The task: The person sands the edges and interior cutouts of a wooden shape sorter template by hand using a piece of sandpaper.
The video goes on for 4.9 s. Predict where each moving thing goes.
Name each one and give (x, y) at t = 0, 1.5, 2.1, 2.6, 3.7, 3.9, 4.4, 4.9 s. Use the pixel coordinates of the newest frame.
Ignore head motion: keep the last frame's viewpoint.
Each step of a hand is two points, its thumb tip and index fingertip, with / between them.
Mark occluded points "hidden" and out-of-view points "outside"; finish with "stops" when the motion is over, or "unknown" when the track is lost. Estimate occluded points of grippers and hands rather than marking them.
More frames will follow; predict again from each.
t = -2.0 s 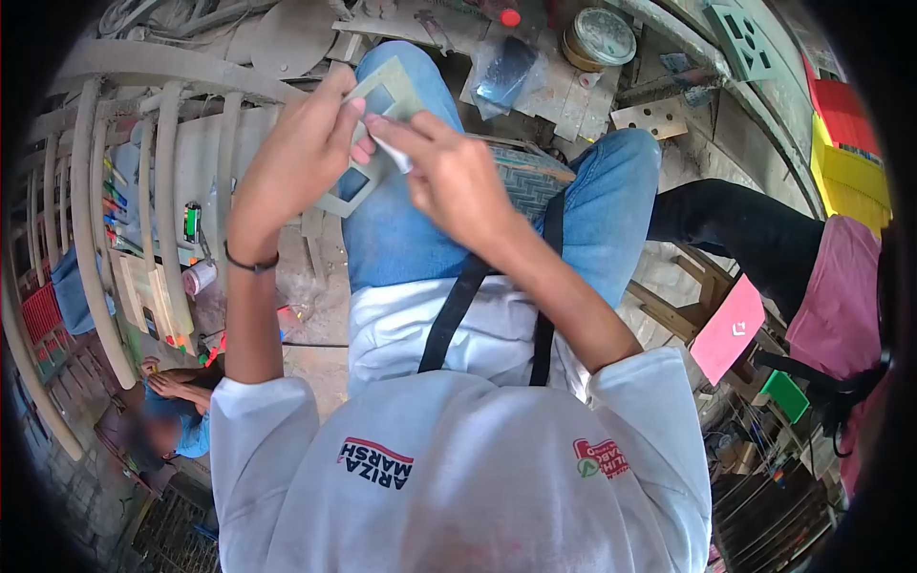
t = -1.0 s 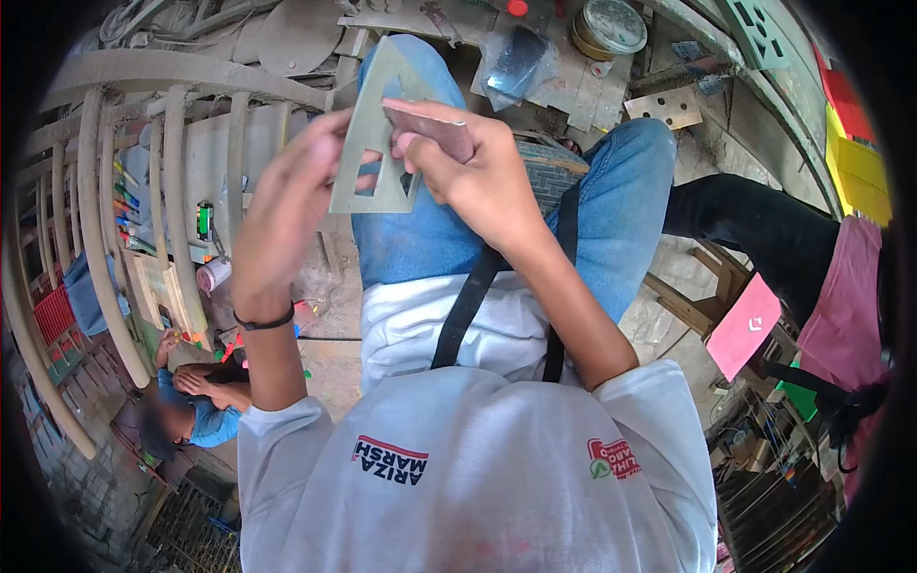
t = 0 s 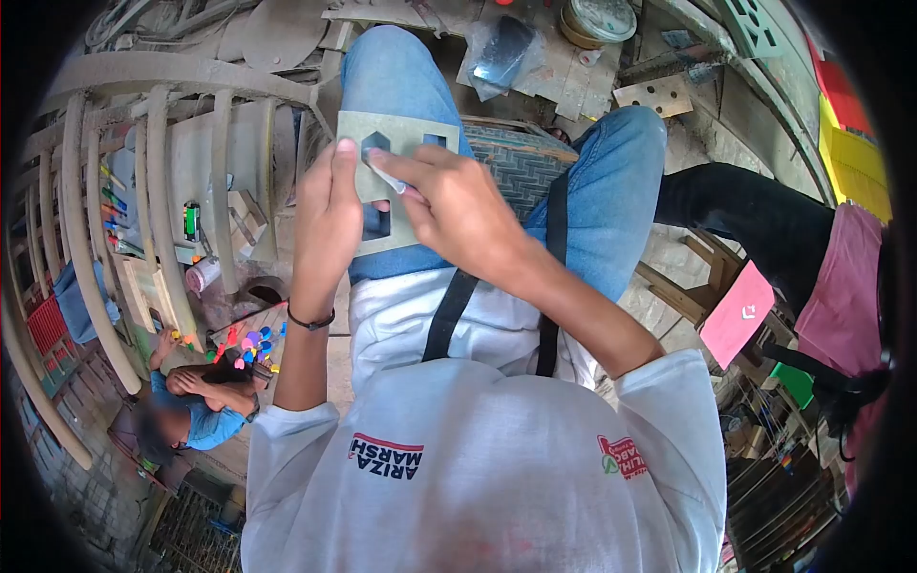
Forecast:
pale green shape sorter board: (390, 183) (375, 206) (401, 191) (377, 111) (419, 103) (414, 89) (470, 140) (434, 136)
folded reddish-brown sandpaper: (390, 178) (420, 129) (499, 144) (390, 190) (446, 167) (478, 157) (536, 174) (476, 176)
left hand: (343, 137)/(372, 158) (392, 119)/(381, 144) (371, 110)/(358, 129) (285, 163)/(354, 52) (351, 116)/(406, 12) (383, 189)/(395, 2) (463, 299)/(520, 68) (373, 42)/(478, 43)
right hand: (405, 195)/(386, 159) (447, 158)/(403, 149) (450, 186)/(428, 106) (409, 206)/(358, 140) (421, 181)/(402, 120) (435, 172)/(397, 168) (525, 163)/(521, 190) (453, 176)/(419, 124)

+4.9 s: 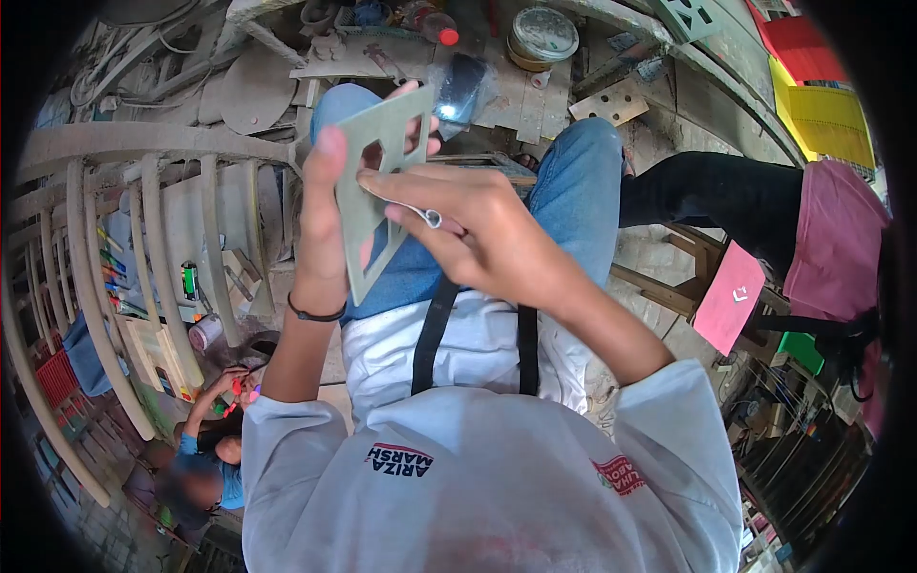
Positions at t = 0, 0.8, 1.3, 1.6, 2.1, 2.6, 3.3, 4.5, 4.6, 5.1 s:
pale green shape sorter board: (380, 186) (361, 198) (397, 177) (388, 186) (404, 238) (384, 189) (364, 130) (375, 149) (371, 157) (404, 243)
folded reddish-brown sandpaper: (418, 215) (447, 212) (458, 193) (440, 230) (439, 227) (583, 114) (376, 214) (435, 192) (430, 208) (442, 205)
left hand: (313, 121)/(411, 96) (246, 146)/(391, 105) (379, 250)/(383, 84) (301, 127)/(389, 99) (377, 123)/(455, 173) (283, 114)/(416, 105) (332, 176)/(353, 94) (311, 153)/(388, 79) (284, 125)/(388, 84) (366, 138)/(464, 189)
right hand: (400, 217)/(364, 179) (445, 223)/(404, 187) (429, 196)/(413, 208) (427, 236)/(406, 212) (475, 240)/(440, 223) (525, 139)/(543, 49) (371, 221)/(345, 161) (425, 213)/(401, 201) (425, 212)/(386, 172) (475, 215)/(424, 201)

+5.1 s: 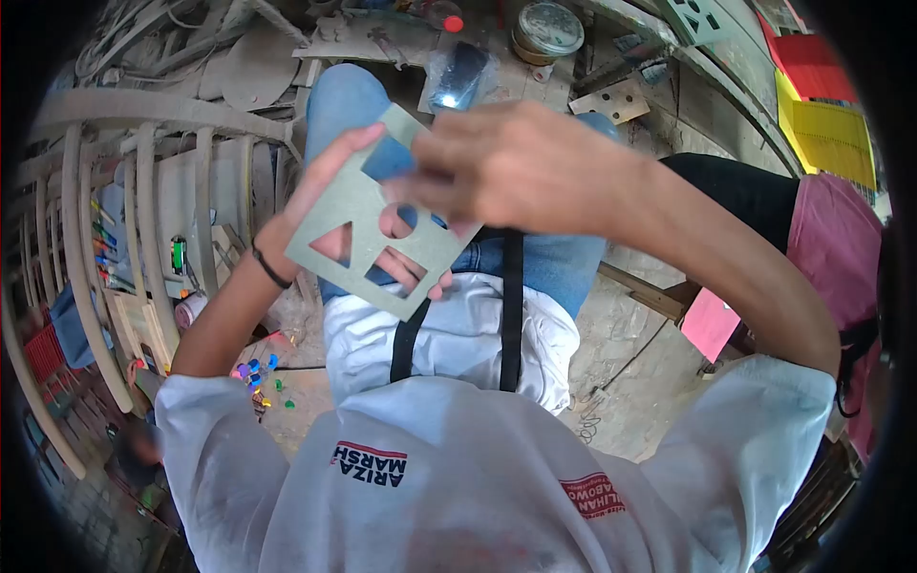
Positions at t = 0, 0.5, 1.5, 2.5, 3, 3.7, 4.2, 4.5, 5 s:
pale green shape sorter board: (390, 218) (330, 128) (405, 166) (379, 54) (345, 117) (310, 81) (321, 103) (337, 114) (323, 101)
folded reddish-brown sandpaper: (430, 180) (425, 210) (410, 230) (431, 145) (458, 153) (449, 148) (422, 143) (433, 138) (432, 171)
left hand: (359, 113)/(454, 167) (232, 147)/(353, 58) (353, 87)/(439, 120) (339, 105)/(358, 80) (315, 175)/(365, 57) (290, 117)/(330, 29) (319, 157)/(332, 44) (359, 181)/(341, 46) (292, 133)/(334, 49)
right hand: (462, 193)/(412, 175) (400, 227)/(376, 209) (436, 237)/(379, 217) (427, 174)/(412, 92) (446, 166)/(445, 183) (430, 164)/(417, 185) (397, 159)/(402, 192) (406, 157)/(410, 188) (420, 183)/(404, 160)

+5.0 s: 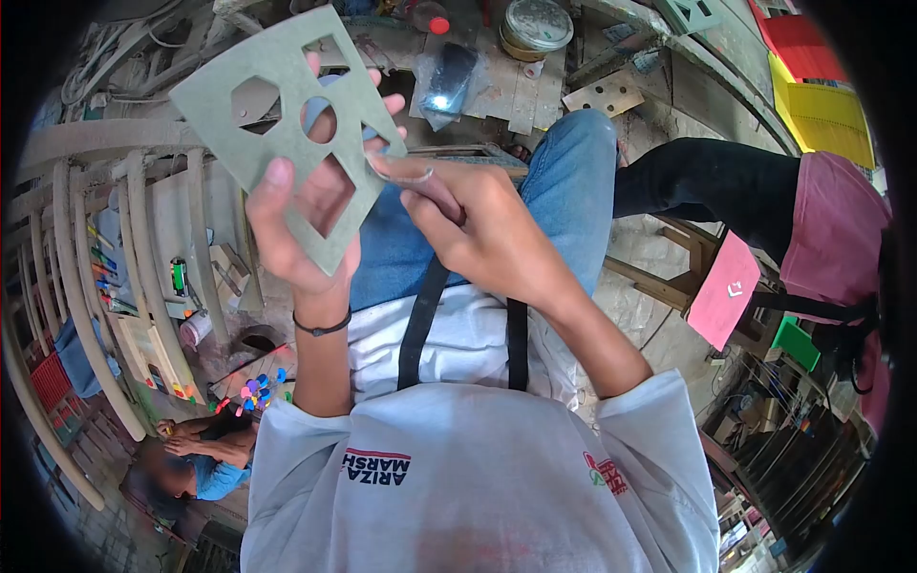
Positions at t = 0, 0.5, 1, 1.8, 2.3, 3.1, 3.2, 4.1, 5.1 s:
pale green shape sorter board: (307, 123) (348, 130) (365, 146) (364, 163) (383, 143) (390, 194) (392, 202) (391, 190) (390, 175)
folded reddish-brown sandpaper: (427, 186) (432, 195) (434, 216) (523, 127) (425, 157) (428, 179) (432, 198) (437, 199) (548, 134)
left hand: (276, 164)/(315, 65) (300, 141)/(352, 83) (300, 117)/(382, 90) (311, 177)/(373, 115) (353, 158)/(335, 107) (299, 151)/(418, 119) (294, 164)/(398, 126) (346, 173)/(398, 123) (431, 247)/(407, 124)
right hand: (415, 200)/(397, 176) (465, 207)/(402, 172) (457, 235)/(402, 217) (497, 144)/(475, 99) (392, 186)/(397, 109) (447, 193)/(388, 152) (448, 202)/(391, 169) (415, 213)/(381, 176) (544, 125)/(499, 97)

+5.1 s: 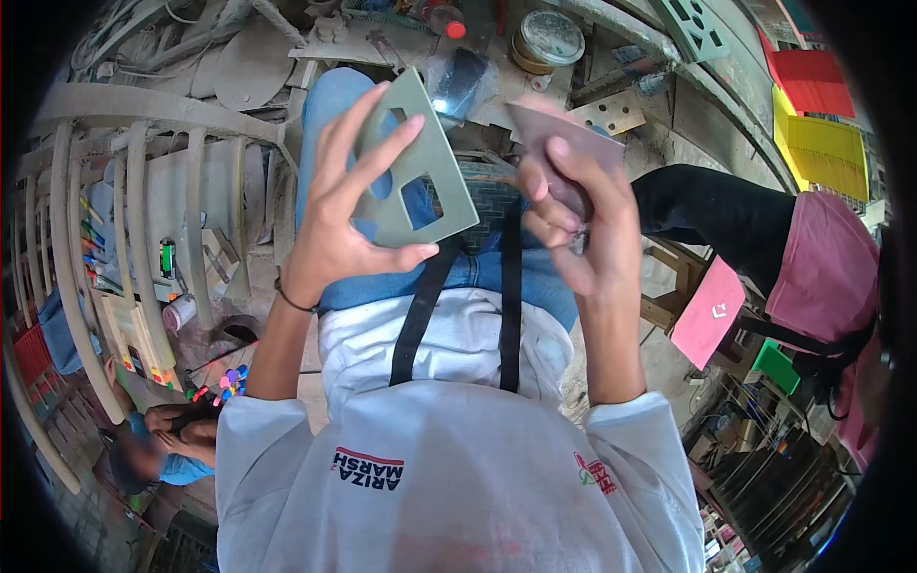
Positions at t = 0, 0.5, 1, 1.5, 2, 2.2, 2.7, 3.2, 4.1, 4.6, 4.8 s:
pale green shape sorter board: (407, 172) (431, 169) (423, 194) (420, 186) (414, 195) (413, 195) (412, 199) (410, 187) (386, 173) (336, 160) (327, 116)
folded reddish-brown sandpaper: (567, 149) (522, 159) (524, 148) (546, 142) (532, 147) (557, 133) (498, 171) (480, 166) (485, 152) (475, 98) (516, 62)
left hand: (439, 248)/(430, 124) (437, 176)/(416, 89) (415, 159)/(403, 97) (368, 136)/(369, 82) (367, 138)/(409, 98) (365, 137)/(399, 98) (378, 149)/(399, 145) (384, 138)/(404, 136) (341, 128)/(364, 106) (236, 81)/(304, 35) (207, 35)/outside
right hand: (566, 141)/(523, 108) (464, 167)/(462, 119) (465, 167)/(473, 109) (494, 143)/(518, 95) (483, 152)/(483, 113) (515, 138)/(520, 95) (525, 185)/(464, 159) (490, 178)/(463, 158) (489, 171)/(461, 128) (517, 144)/(453, 80) (550, 97)/(472, 15)

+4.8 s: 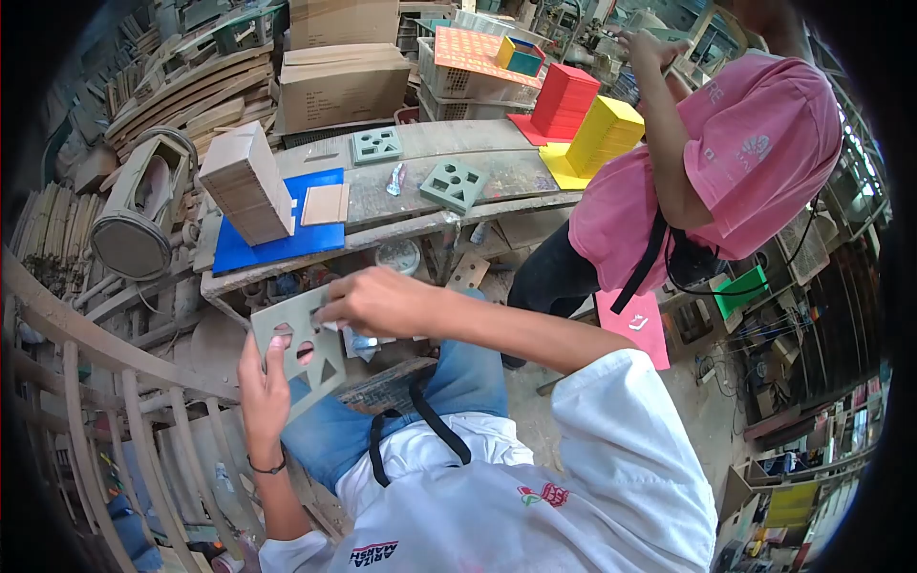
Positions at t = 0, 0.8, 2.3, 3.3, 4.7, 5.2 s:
pale green shape sorter board: (302, 351) (277, 260) (274, 237) (328, 223) (295, 266) (300, 256)
folded reddish-brown sandpaper: (335, 321) (328, 234) (312, 239) (379, 179) (297, 229) (314, 222)
left hand: (274, 337)/(283, 324) (245, 252)/(259, 240) (247, 238)/(256, 240) (283, 248)/(302, 217) (271, 248)/(286, 239) (287, 244)/(298, 242)
right hand: (349, 323)/(320, 316) (354, 239)/(303, 225) (309, 241)/(295, 226) (357, 184)/(365, 184) (305, 231)/(264, 214) (323, 224)/(288, 201)

